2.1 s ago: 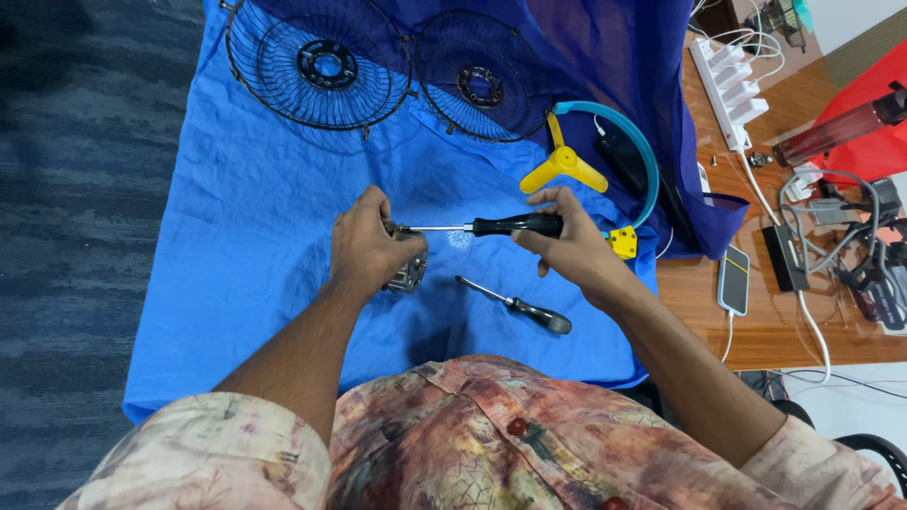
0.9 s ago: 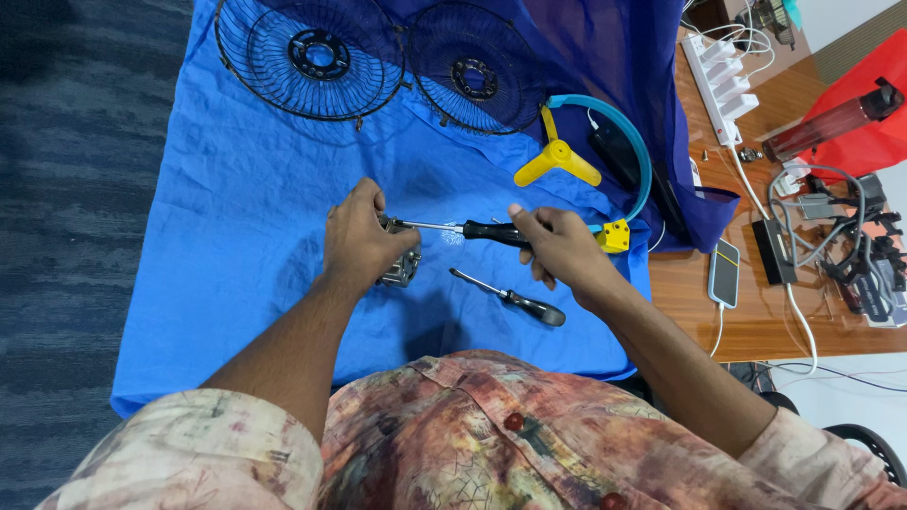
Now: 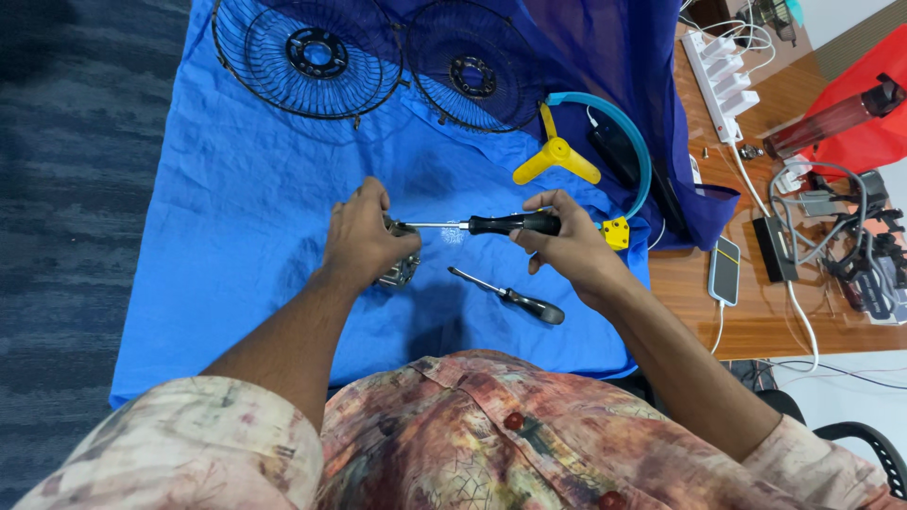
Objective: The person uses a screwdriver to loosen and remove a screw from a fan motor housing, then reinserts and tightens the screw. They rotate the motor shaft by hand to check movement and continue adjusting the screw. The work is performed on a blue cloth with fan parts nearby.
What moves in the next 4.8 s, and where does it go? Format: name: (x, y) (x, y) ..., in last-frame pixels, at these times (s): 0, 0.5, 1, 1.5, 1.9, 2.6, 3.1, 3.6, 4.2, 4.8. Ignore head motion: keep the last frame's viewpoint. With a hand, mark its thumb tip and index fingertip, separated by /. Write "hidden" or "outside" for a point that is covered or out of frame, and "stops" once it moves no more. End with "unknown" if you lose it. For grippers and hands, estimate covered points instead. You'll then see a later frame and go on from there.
left hand: (413, 241)/(382, 208) (410, 235)/(374, 207) (408, 238)/(375, 212) (406, 235)/(373, 212) (406, 236)/(373, 212) (405, 236)/(374, 217) (410, 245)/(382, 226) (411, 241)/(376, 218) (409, 243)/(379, 211) (428, 255)/(393, 202)
right hand: (512, 235)/(523, 212) (516, 207)/(515, 241) (512, 214)/(521, 240) (509, 222)/(521, 216) (495, 230)/(518, 205) (503, 215)/(515, 257) (486, 250)/(504, 297) (474, 243)/(471, 250) (466, 255)/(468, 266) (519, 249)/(511, 246)

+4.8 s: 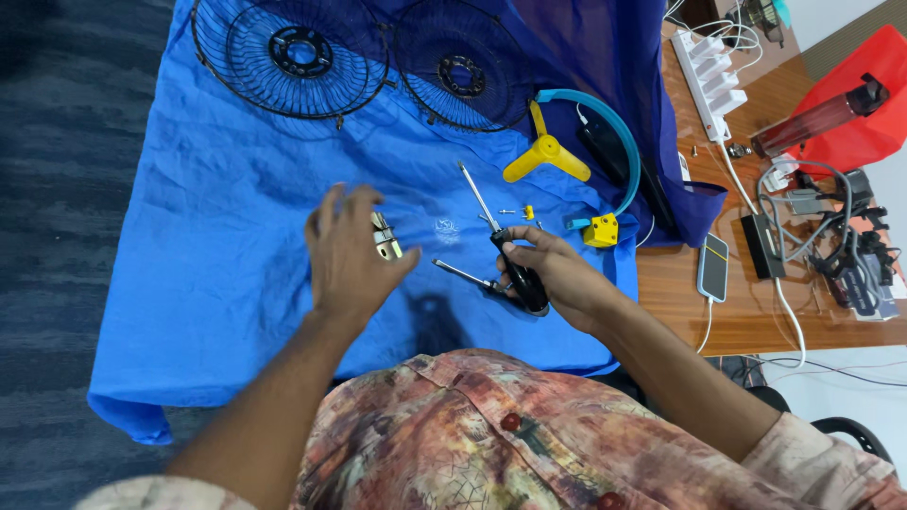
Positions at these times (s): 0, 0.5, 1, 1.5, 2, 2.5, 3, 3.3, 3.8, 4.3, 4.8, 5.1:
metal fan motor: (383, 238) (372, 240) (361, 250) (346, 261) (379, 259) (403, 259) (422, 252) (440, 254) (396, 246) (380, 244) (392, 236) (395, 236)
large black-handled screwdriver: (502, 239) (485, 268) (465, 254) (458, 263) (489, 235) stops
long silver screw: (485, 218) (485, 218) (485, 218) (485, 218) (473, 227) (496, 217) (523, 200) (531, 197) (506, 227) (504, 254) stops
left hand: (414, 252)/(378, 199) (403, 243)/(335, 241) (384, 278)/(346, 212) (379, 283)/(307, 227) (422, 285)/(350, 200) (410, 272)/(395, 199) (380, 191)/(431, 191) (357, 153)/(442, 171) (427, 240)/(376, 204) (404, 238)/(347, 221) (414, 238)/(360, 215) (408, 228)/(338, 215)
right hand: (506, 245)/(498, 242) (482, 279)/(484, 270) (476, 262)/(477, 244) (475, 270)/(477, 248) (479, 232)/(483, 222) (498, 224)/(497, 221) (537, 206)/(518, 174) (545, 188)/(535, 175) (516, 223)/(507, 217) (504, 244)/(497, 245) (495, 243)/(485, 246) (492, 246)/(479, 247)

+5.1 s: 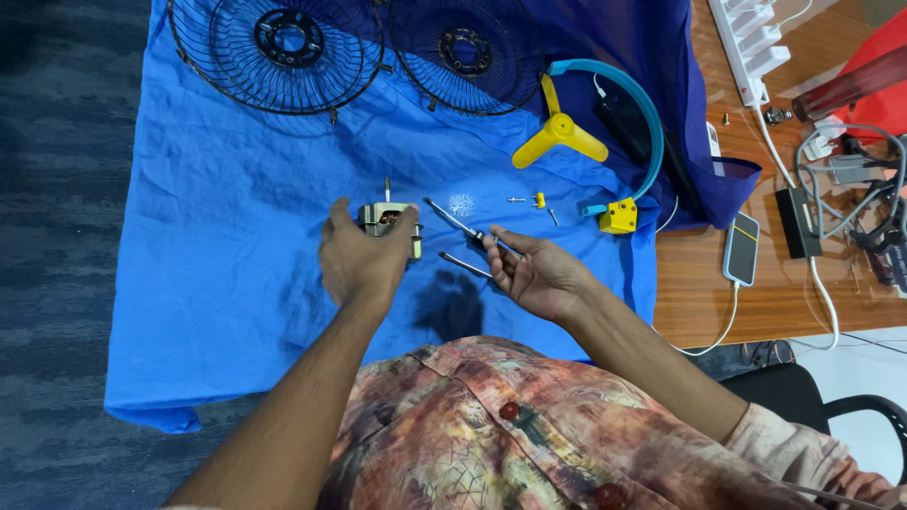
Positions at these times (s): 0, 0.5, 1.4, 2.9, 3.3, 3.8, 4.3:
metal fan motor: (391, 228) (401, 198) stops
long silver screw: (502, 245) (471, 234) (475, 241) (507, 200) (508, 200) (498, 206) (507, 197)
left hand: (411, 215)/(341, 205) (475, 245)/(467, 223) (467, 251)/(461, 244) (501, 206)/(498, 190) (499, 208)/(495, 193) (496, 214)/(492, 199) (501, 202)/(497, 187)
right hand: (499, 231)/(487, 233) (488, 230)/(479, 233) (493, 222)/(479, 258) (539, 181)/(515, 202) (529, 199)/(511, 197) (519, 204)/(509, 209) (526, 184)/(507, 213)

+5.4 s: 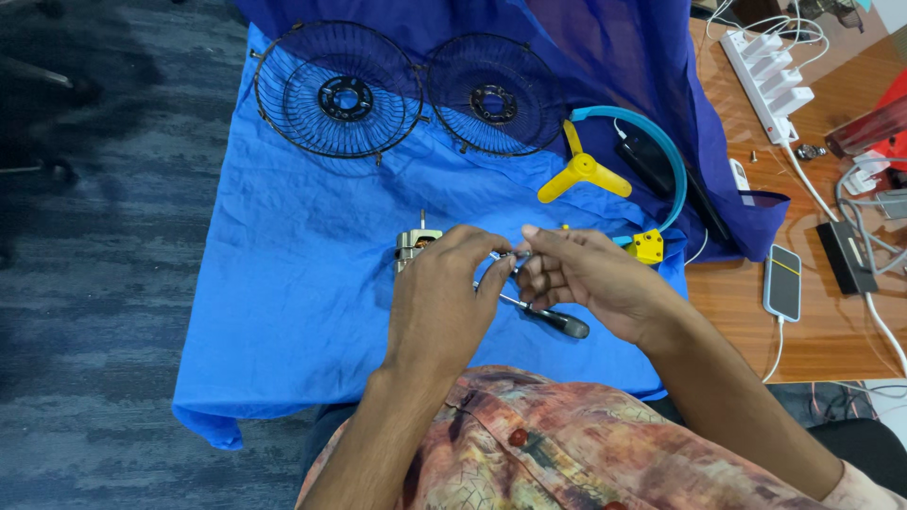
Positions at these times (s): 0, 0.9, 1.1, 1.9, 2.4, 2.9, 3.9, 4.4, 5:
long silver screw: (516, 254) (514, 258) (515, 255) (514, 262) (505, 258) (506, 265) (510, 273) stops
left hand: (509, 264)/(504, 249) (508, 266)/(504, 253) (510, 264)/(503, 252) (509, 271)/(503, 258) (499, 266)/(494, 253) (503, 273)/(495, 261) (495, 278)/(490, 265) stops
right hand: (534, 233)/(522, 261) (533, 253)/(521, 256) (527, 235)/(523, 273) (528, 257)/(527, 280) (518, 253)/(513, 278) (512, 250)/(512, 286) (510, 279)/(508, 287) (517, 270)/(512, 292) (522, 271)/(515, 277)

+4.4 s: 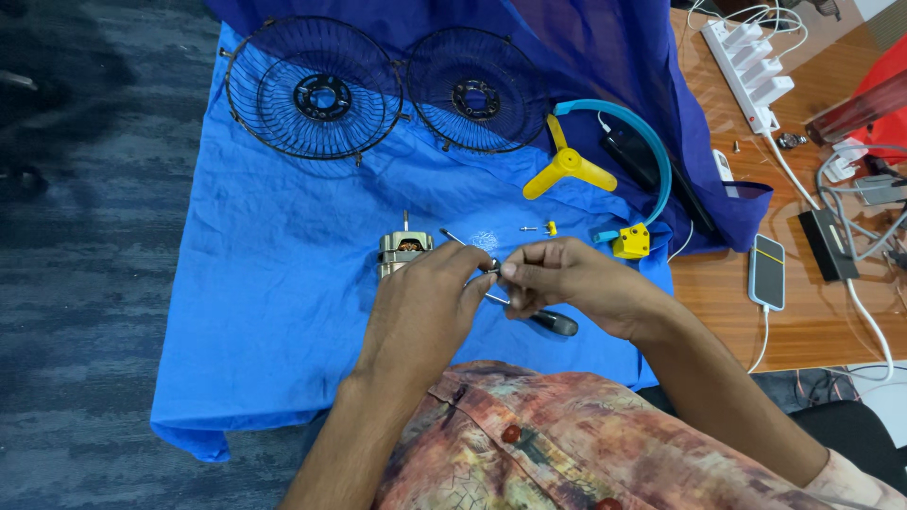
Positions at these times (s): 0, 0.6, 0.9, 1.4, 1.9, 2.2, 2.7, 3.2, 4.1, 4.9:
long silver screw: (497, 272) (501, 269) (503, 273) (503, 277) (502, 274) (500, 274) (498, 276) (496, 270) (503, 265) (516, 273)
left hand: (489, 279)/(483, 268) (490, 279)/(486, 268) (489, 280)/(485, 269) (495, 284)/(489, 271) (492, 283)/(485, 270) (493, 285)/(487, 275) (491, 285)/(483, 276) (489, 282)/(480, 263) (490, 275)/(486, 258) (459, 247)/(462, 243)
right hand: (509, 266)/(505, 289) (514, 267)/(507, 274) (504, 258)/(500, 287) (507, 266)/(509, 299) (506, 263)/(507, 295) (518, 266)/(503, 268) (510, 271)/(505, 281) (512, 267)/(506, 289) (516, 251)/(502, 283) (534, 263)/(525, 270)

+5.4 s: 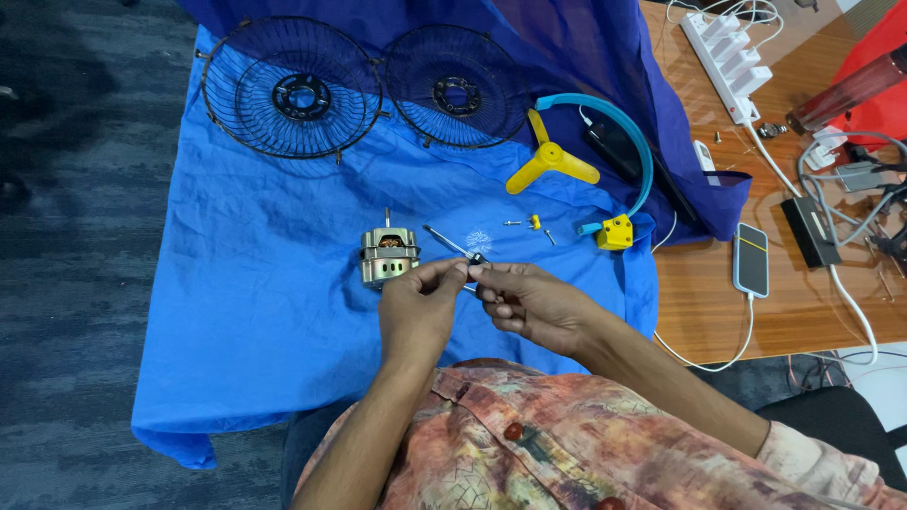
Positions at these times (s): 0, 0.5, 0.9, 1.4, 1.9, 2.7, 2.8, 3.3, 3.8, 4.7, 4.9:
metal fan motor: (388, 255) (388, 255) (381, 256) (392, 258) (382, 258) (453, 248) (459, 252) (469, 258) stops
long silver screw: (472, 269) (463, 276) (462, 282) (456, 280) (472, 264) (488, 233) (492, 234) (497, 234) (496, 240) hidden hidden
left hand: (459, 266)/(463, 262) (455, 278)/(454, 269) (405, 259)/(376, 245) (423, 288)/(368, 243) (391, 253)/(393, 236) (413, 197)/(457, 207) (421, 200)/(463, 209) (438, 196)/(482, 208) (442, 204)/(473, 211) (453, 209)/(491, 211) (450, 196)/(493, 216)
right hand: (476, 269)/(481, 284) (465, 274)/(472, 290) (459, 282)/(464, 294) (453, 283)/(454, 278) (494, 263)/(480, 257) (485, 248)/(494, 239) (489, 249)/(499, 239) (500, 250)/(515, 245) (507, 254)/(508, 246) (516, 282)/(496, 181) (491, 307)/(493, 200)

